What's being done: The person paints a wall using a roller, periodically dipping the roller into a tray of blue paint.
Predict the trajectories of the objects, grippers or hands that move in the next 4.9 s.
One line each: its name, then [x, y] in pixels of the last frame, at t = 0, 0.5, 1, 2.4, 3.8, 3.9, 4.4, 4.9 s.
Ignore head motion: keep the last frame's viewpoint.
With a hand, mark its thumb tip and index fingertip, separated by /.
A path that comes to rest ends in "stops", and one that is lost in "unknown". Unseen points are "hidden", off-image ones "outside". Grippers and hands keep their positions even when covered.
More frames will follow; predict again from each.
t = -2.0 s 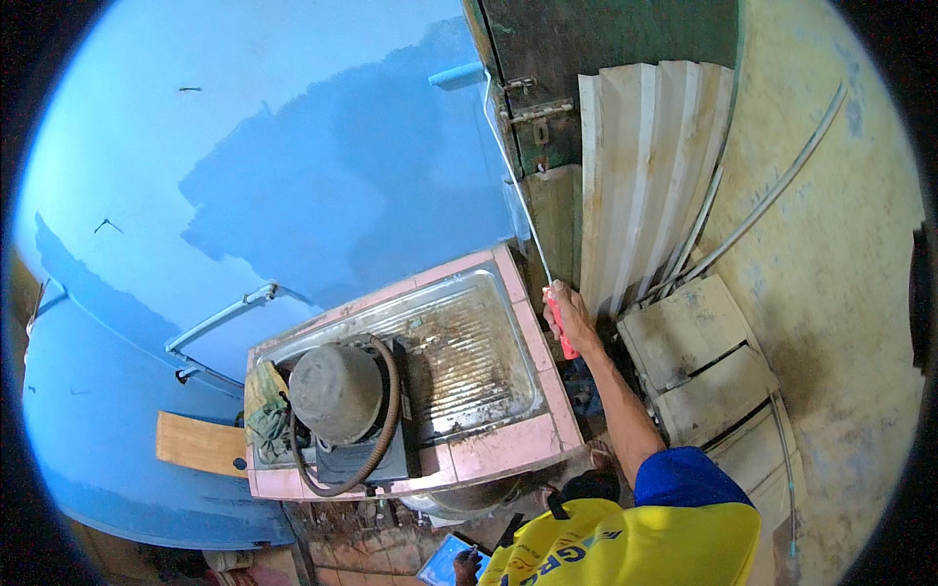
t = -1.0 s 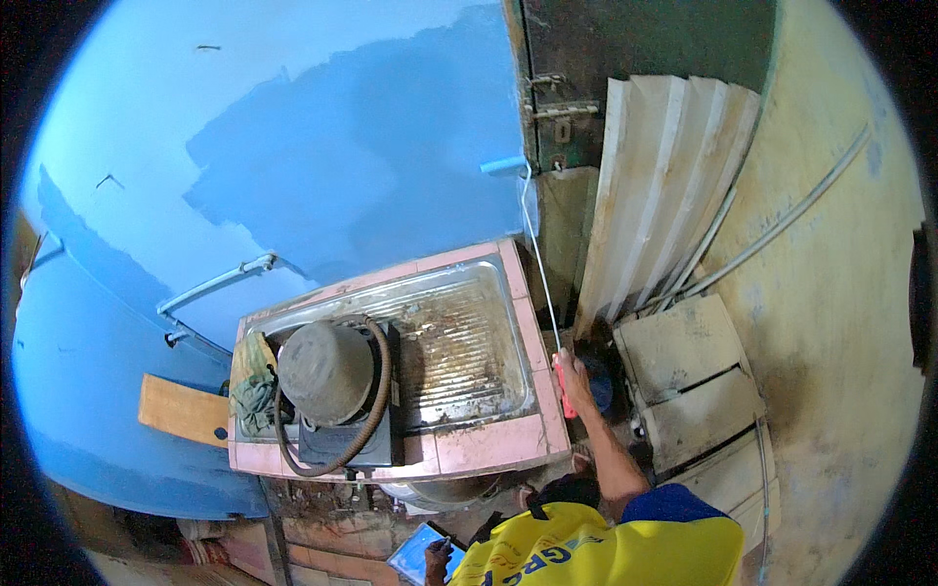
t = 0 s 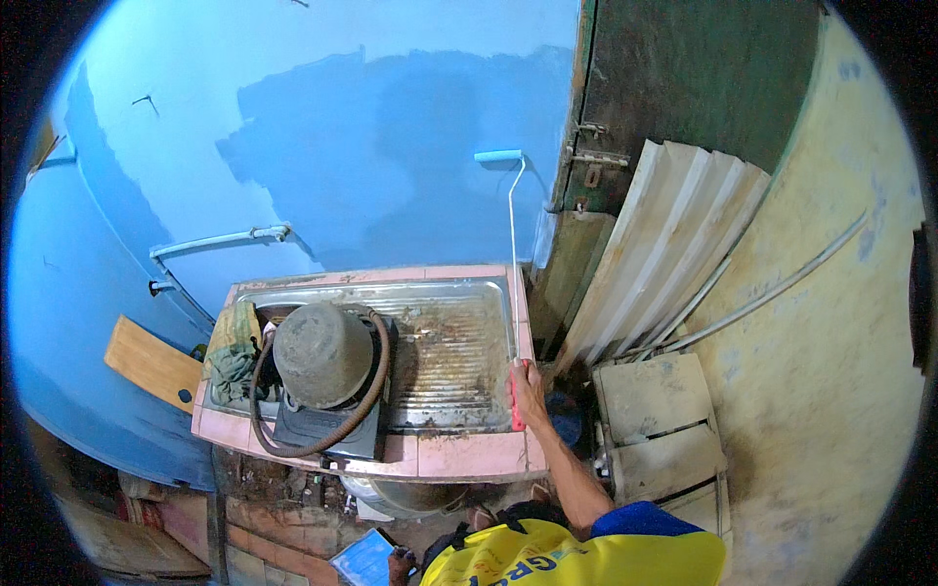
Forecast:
long-handled paint roller with red grip: [514, 275] [498, 227] [507, 307] [363, 479] [495, 54] [500, 50] [425, 60] [323, 81]
left hand: [410, 550]/[409, 548] [416, 546]/[415, 546] [415, 548]/[415, 547] [492, 516]/[497, 508] [422, 559]/[425, 560] [429, 562]/[433, 564] [422, 550]/[426, 550] [429, 566]/[431, 565]
right hand: [517, 360]/[512, 371] [504, 310]/[496, 326] [509, 379]/[505, 393] [549, 538]/[533, 508] [649, 97]/[607, 68] [652, 93]/[609, 65] [576, 81]/[528, 62] [437, 76]/[404, 70]

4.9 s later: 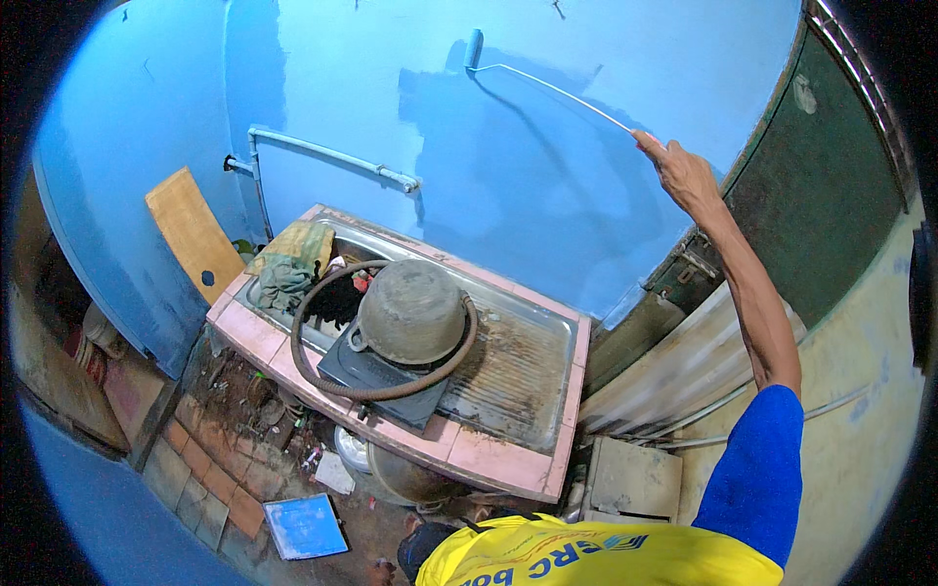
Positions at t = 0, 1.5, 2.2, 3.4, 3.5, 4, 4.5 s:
long-handled paint roller with red grip: [575, 98] [510, 97] [490, 98] [692, 181] [684, 174] [723, 197] [673, 166]
left hand: [381, 552]/[381, 552] [382, 564]/[384, 565] [369, 544]/[373, 546] [379, 529]/[381, 533] [381, 529]/[382, 533] [389, 529]/[390, 534] [383, 525]/[384, 529]
right hand: [659, 155]/[638, 135] [588, 145]/[573, 131] [566, 146]/[551, 134] [753, 267]/[748, 240] [746, 258]/[740, 229] [780, 278]/[775, 252] [740, 246]/[729, 219]

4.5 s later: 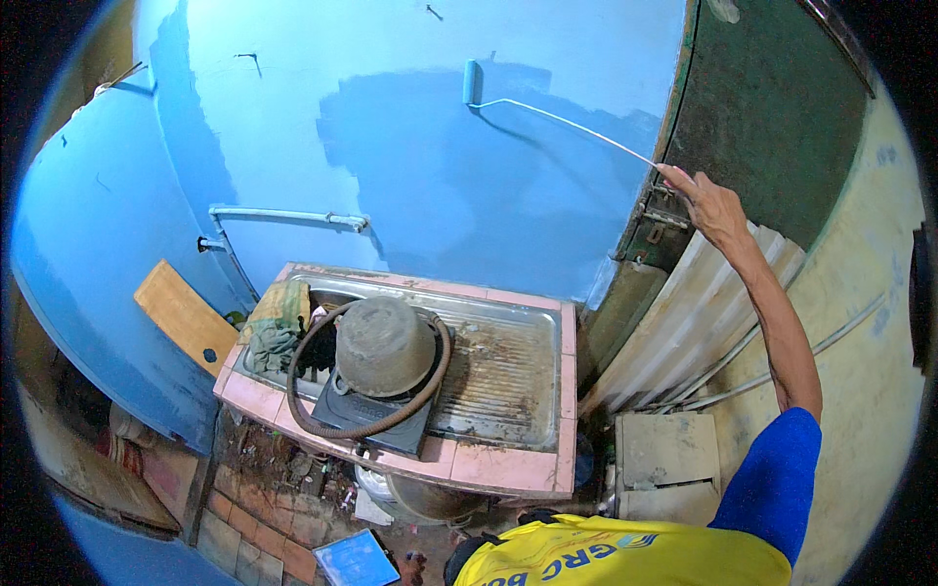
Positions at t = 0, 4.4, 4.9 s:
long-handled paint roller with red grip: [589, 130] [752, 191] [724, 182]
left hand: [417, 548]/[420, 551] [453, 532]/[453, 534] [450, 529]/[449, 531]
right hand: [690, 191]/[667, 166] [821, 265]/[812, 241] [797, 251]/[789, 229]

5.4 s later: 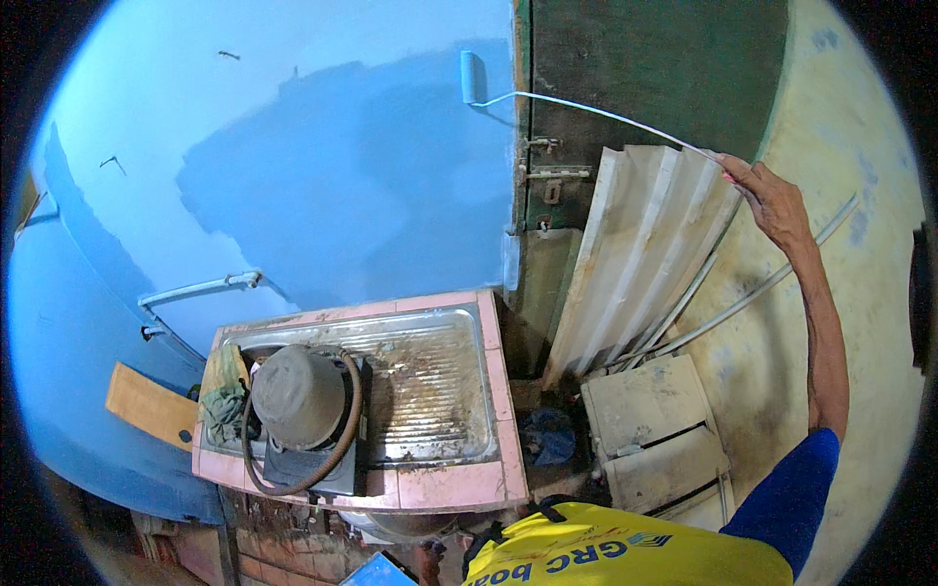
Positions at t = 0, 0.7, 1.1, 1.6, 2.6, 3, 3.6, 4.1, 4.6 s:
long-handled paint roller with red grip: [616, 116] [394, 128] [239, 183] [221, 224] [354, 189] [261, 235] [365, 222] [507, 246] [381, 580]
left hand: [436, 542]/[437, 543] [449, 571]/[450, 572] outside outside [441, 584]/[441, 584] outside outside outside outside
right hand: [744, 183]/[723, 158] [530, 145]/[496, 127] [320, 179]/[306, 170] [279, 222]/[277, 219] [462, 200]/[444, 183] [324, 243]/[322, 242] [461, 252]/[451, 238] [662, 326]/[651, 295] [507, 571]/[480, 557]

